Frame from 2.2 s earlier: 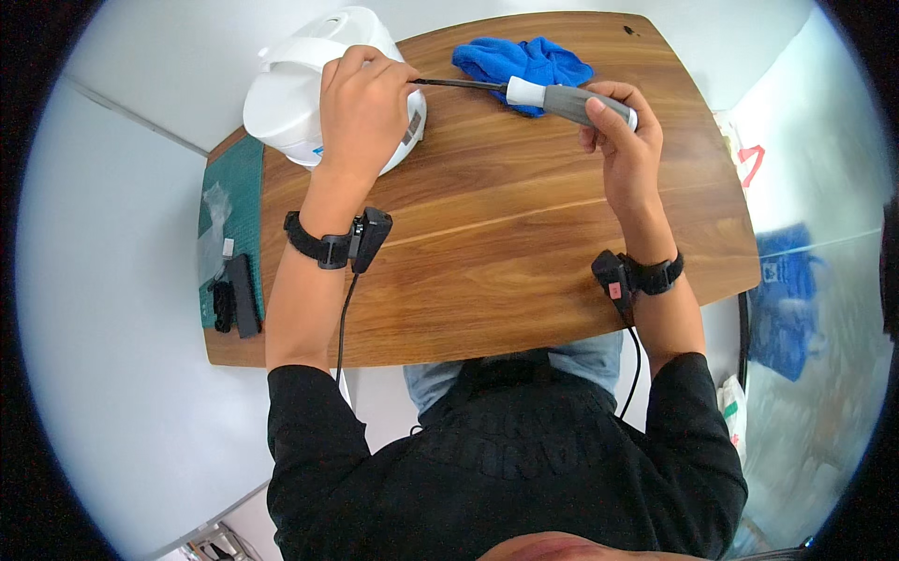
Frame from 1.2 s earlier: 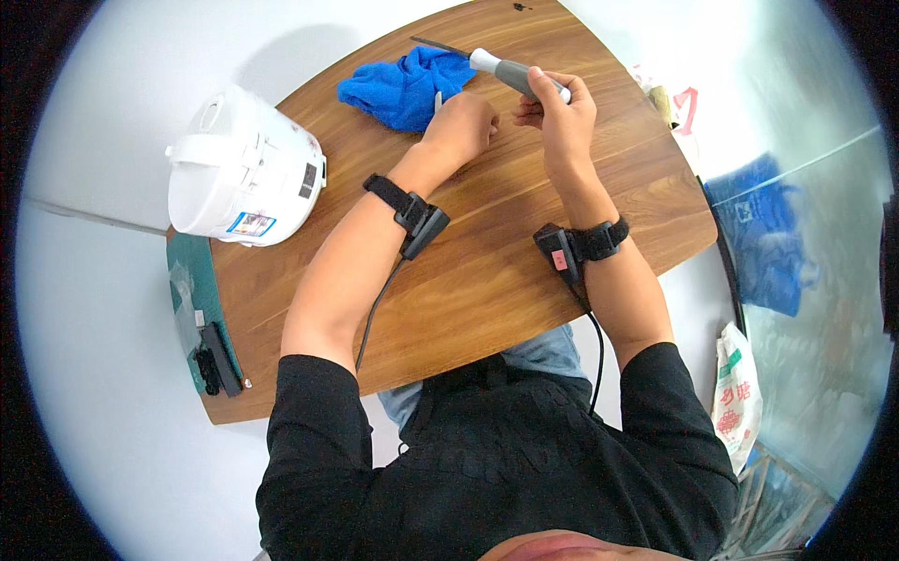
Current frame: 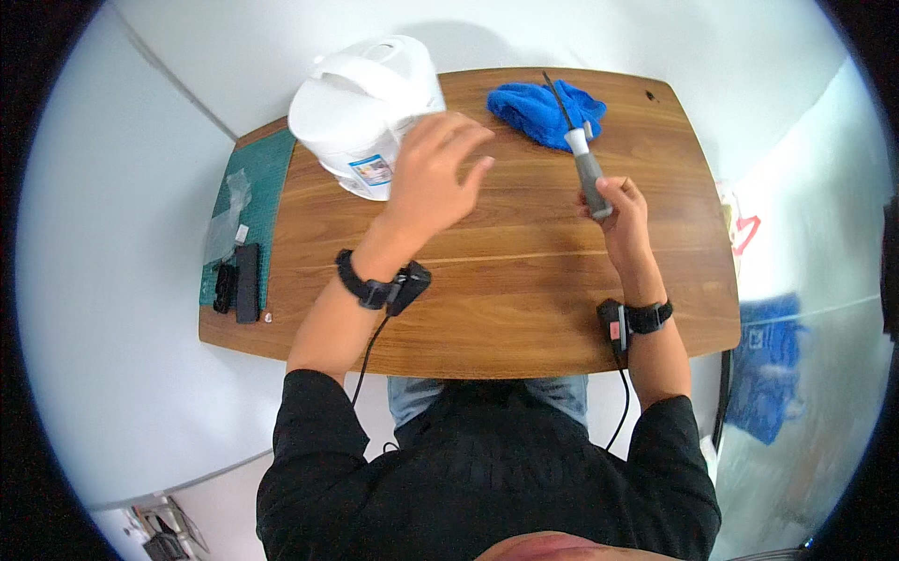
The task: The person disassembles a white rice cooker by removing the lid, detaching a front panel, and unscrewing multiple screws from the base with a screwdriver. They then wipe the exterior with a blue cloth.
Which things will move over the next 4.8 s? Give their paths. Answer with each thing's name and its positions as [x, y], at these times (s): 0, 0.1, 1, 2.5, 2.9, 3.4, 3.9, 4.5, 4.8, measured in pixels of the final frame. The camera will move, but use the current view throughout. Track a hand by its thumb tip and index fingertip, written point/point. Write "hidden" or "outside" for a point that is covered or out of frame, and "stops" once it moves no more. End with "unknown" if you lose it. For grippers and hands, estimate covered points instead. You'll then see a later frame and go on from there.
white rice cooker body: [372, 140] [372, 140] [413, 146] [430, 182] stops
white cooker lid with handle: [358, 84] [358, 84] [375, 88] [402, 119] stops
gray-handled screwdriver: [580, 150] [566, 164] [559, 186] hidden [549, 189] hidden hidden hidden hidden
white plastic latch panel: [418, 130] [418, 130] hidden [405, 202] [399, 204] [392, 205] [387, 197] [383, 200] [375, 201]
left hand: [487, 163]/[484, 136] [434, 143]/[419, 103] [421, 149]/[421, 97] [409, 197]/[400, 161] [398, 194]/[397, 160] [387, 198]/[390, 165] [379, 197]/[375, 154] [372, 198]/[336, 133] [364, 198]/[328, 135]
right hand: [602, 175]/[601, 181] [585, 185]/[591, 191] [572, 209]/[585, 195] [457, 172]/[472, 73] [449, 168]/[466, 85] [453, 172]/[482, 68] [460, 164]/[486, 63] [475, 156]/[481, 70] [468, 158]/[485, 74]

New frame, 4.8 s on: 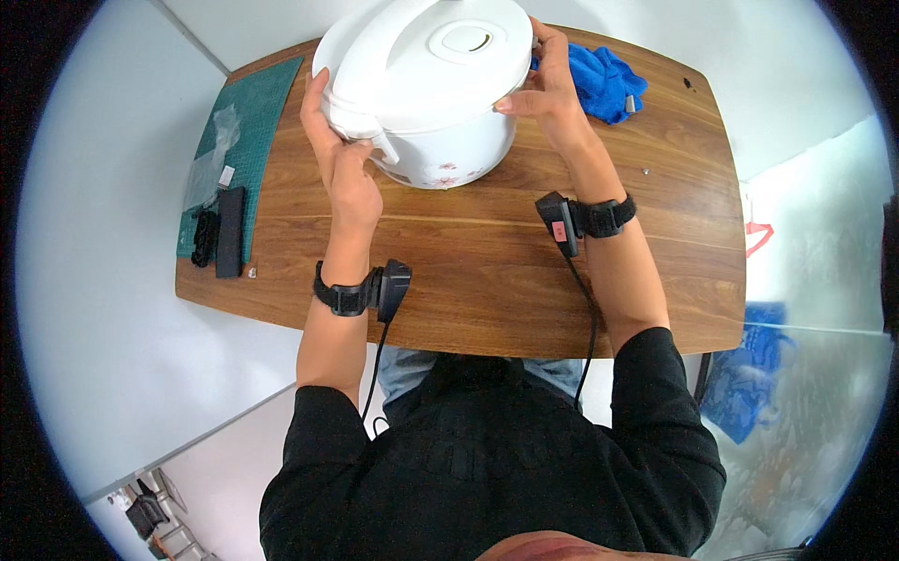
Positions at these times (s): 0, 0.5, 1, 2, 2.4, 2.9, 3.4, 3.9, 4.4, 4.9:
white rice cooker body: [435, 129] [433, 132] [432, 132] [427, 133] [429, 135] [430, 136] [423, 141] [428, 153] [425, 161] [421, 162]
white cooker lid with handle: [421, 58] [420, 60] [420, 59] [419, 65] [421, 66] [421, 65] [414, 66] [410, 74] [406, 77] [405, 82]
white plastic latch panel: [378, 147] [366, 148] [369, 145] [368, 150] [366, 148] [369, 148] [339, 144] hidden hidden hidden
left hand: [365, 143]/[328, 68] [350, 139]/[328, 70] [356, 144]/[326, 70] [362, 138]/[319, 78] [355, 132]/[319, 73] [357, 133]/[319, 73] [331, 125]/[294, 75] [378, 152]/[287, 106] [360, 157]/[283, 90] [338, 157]/[276, 85]
right hand: [493, 108]/[520, 18] [508, 87]/[520, 21] [522, 74]/[529, 8] [520, 78]/[524, 16] [526, 78]/[527, 13] [523, 77]/[520, 6] [502, 86]/[511, 17] [496, 110]/[507, 13] [501, 96]/[512, 17] [495, 106]/[498, 28]

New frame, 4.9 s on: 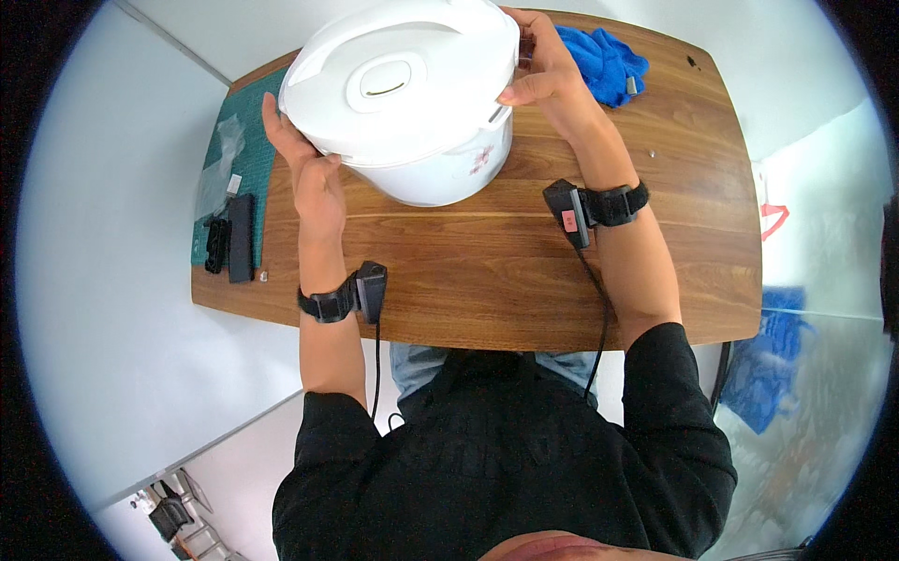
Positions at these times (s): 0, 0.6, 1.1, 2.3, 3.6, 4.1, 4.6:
white rice cooker body: [424, 161] [424, 161] [424, 161] [424, 161] [424, 161] [424, 161] [437, 96]
white cooker lid with handle: [399, 79] [397, 75] [401, 73] [215, 205] [307, 148] stops
left hand: [338, 158]/[272, 93] [331, 150]/[278, 83] [345, 142]/[296, 68] [205, 298]/[170, 211] [289, 200]/[259, 159] [373, 171]/[321, 86] [396, 174]/[320, 96]
right hand: [491, 96]/[489, 17] [502, 79]/[492, 14] [475, 101]/[504, 10] [255, 242]/[238, 112] [327, 177]/[341, 105] [478, 117]/[474, 97] [540, 82]/[566, 50]

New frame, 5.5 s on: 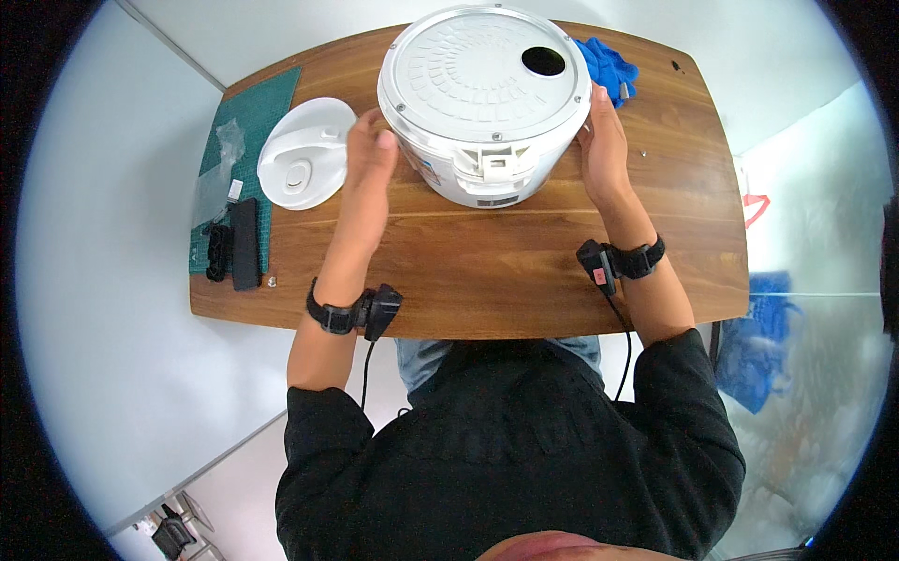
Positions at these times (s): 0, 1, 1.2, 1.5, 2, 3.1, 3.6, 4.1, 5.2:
white plastic latch panel: [493, 184] [493, 184] [499, 177] [499, 176] [499, 189] [504, 184] [510, 200] [513, 201] [667, 130]
left hand: [376, 122]/[375, 106] [454, 182]/[425, 133] [498, 200]/[506, 171] [494, 188]/[508, 172] [493, 197]/[500, 186] [470, 190]/[461, 178] [467, 203]/[472, 191] [470, 209]/[476, 194] [572, 248]/[582, 223]
right hand: [598, 87]/[572, 68] [568, 163]/[571, 134] [525, 193]/[524, 165] [520, 186]/[517, 168] [514, 200]/[514, 182] [533, 180]/[545, 167] [541, 189]/[549, 174] [540, 197]/[549, 180] [675, 140]/[685, 128]

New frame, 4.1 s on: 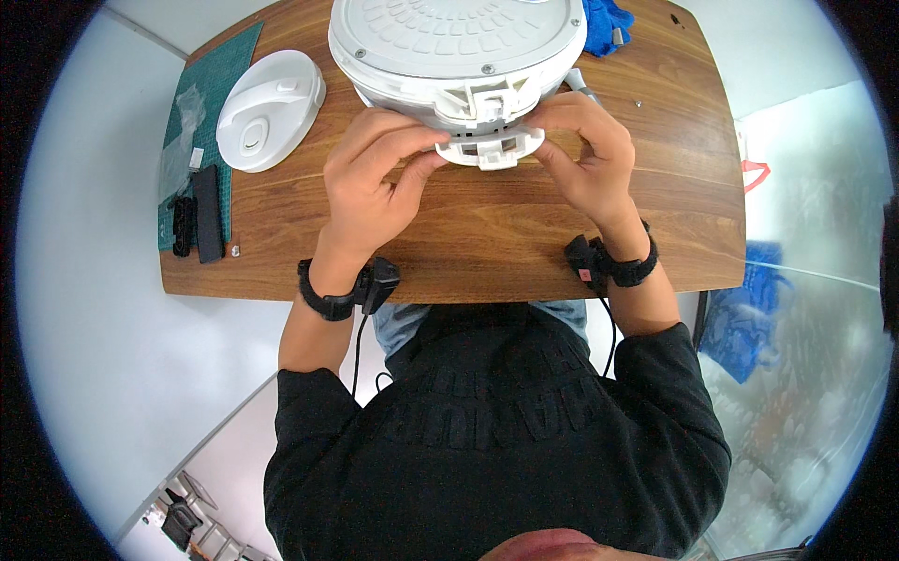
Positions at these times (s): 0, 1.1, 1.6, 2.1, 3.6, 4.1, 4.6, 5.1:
white rice cooker body: [459, 60] [459, 60] [459, 60] [459, 60] [459, 60] [448, 39] stops
gray-handled screwdriver: [579, 84] [579, 84] [576, 87] [591, 98] outside outside outside outside
white plastic latch panel: [490, 147] [669, 84] [659, 95] [676, 101] stops
left hand: [441, 157]/[446, 137] [559, 202]/[572, 174] [597, 162]/[605, 123] [592, 158]/[610, 140] [469, 40]/[482, 29] [473, 49]/[482, 31] [476, 36]/[493, 27] [491, 39]/[496, 28]
right hand: [523, 143]/[533, 123] [676, 94]/[686, 83] [663, 96]/[677, 98] [621, 115]/[620, 80] outside outside outside outside

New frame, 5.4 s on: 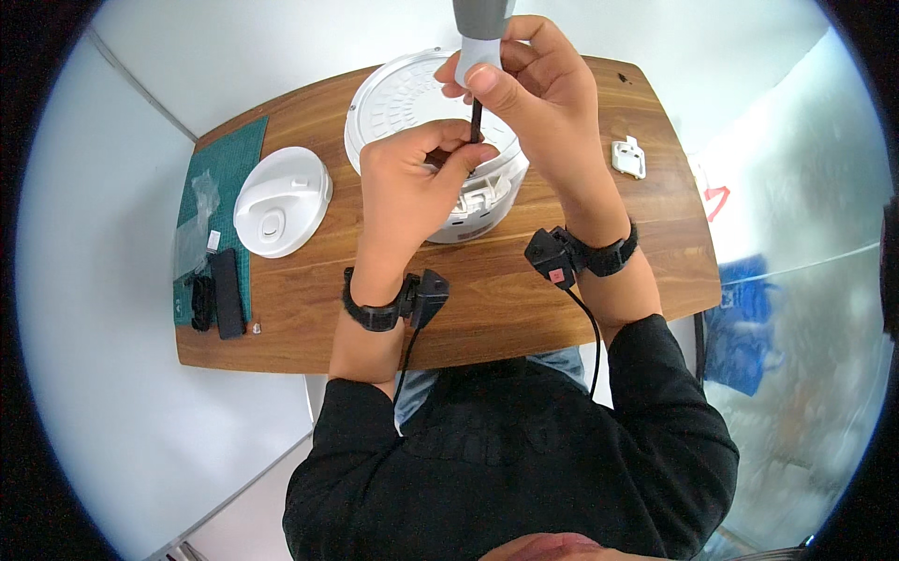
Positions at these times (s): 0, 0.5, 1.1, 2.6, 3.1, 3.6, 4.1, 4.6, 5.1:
gray-handled screwdriver: [480, 59] [479, 76] [488, 60] [475, 59] [490, 59] [498, 62] [593, 87] [638, 110] [621, 101]
left hand: [480, 147]/[475, 133] [472, 153]/[475, 142] [479, 154]/[471, 146] [475, 173]/[465, 154] [477, 173]/[479, 143] [484, 169]/[473, 142] [513, 203]/[509, 173] [572, 210]/[562, 195] [561, 187]/[558, 184]
right hand: [452, 73]/[467, 49] [446, 95]/[450, 77] [457, 74]/[468, 65] [466, 52]/[455, 4] [466, 46]/outside [493, 41]/outside [617, 72]/[611, 26] [649, 94]/[659, 68] [632, 83]/[646, 67]

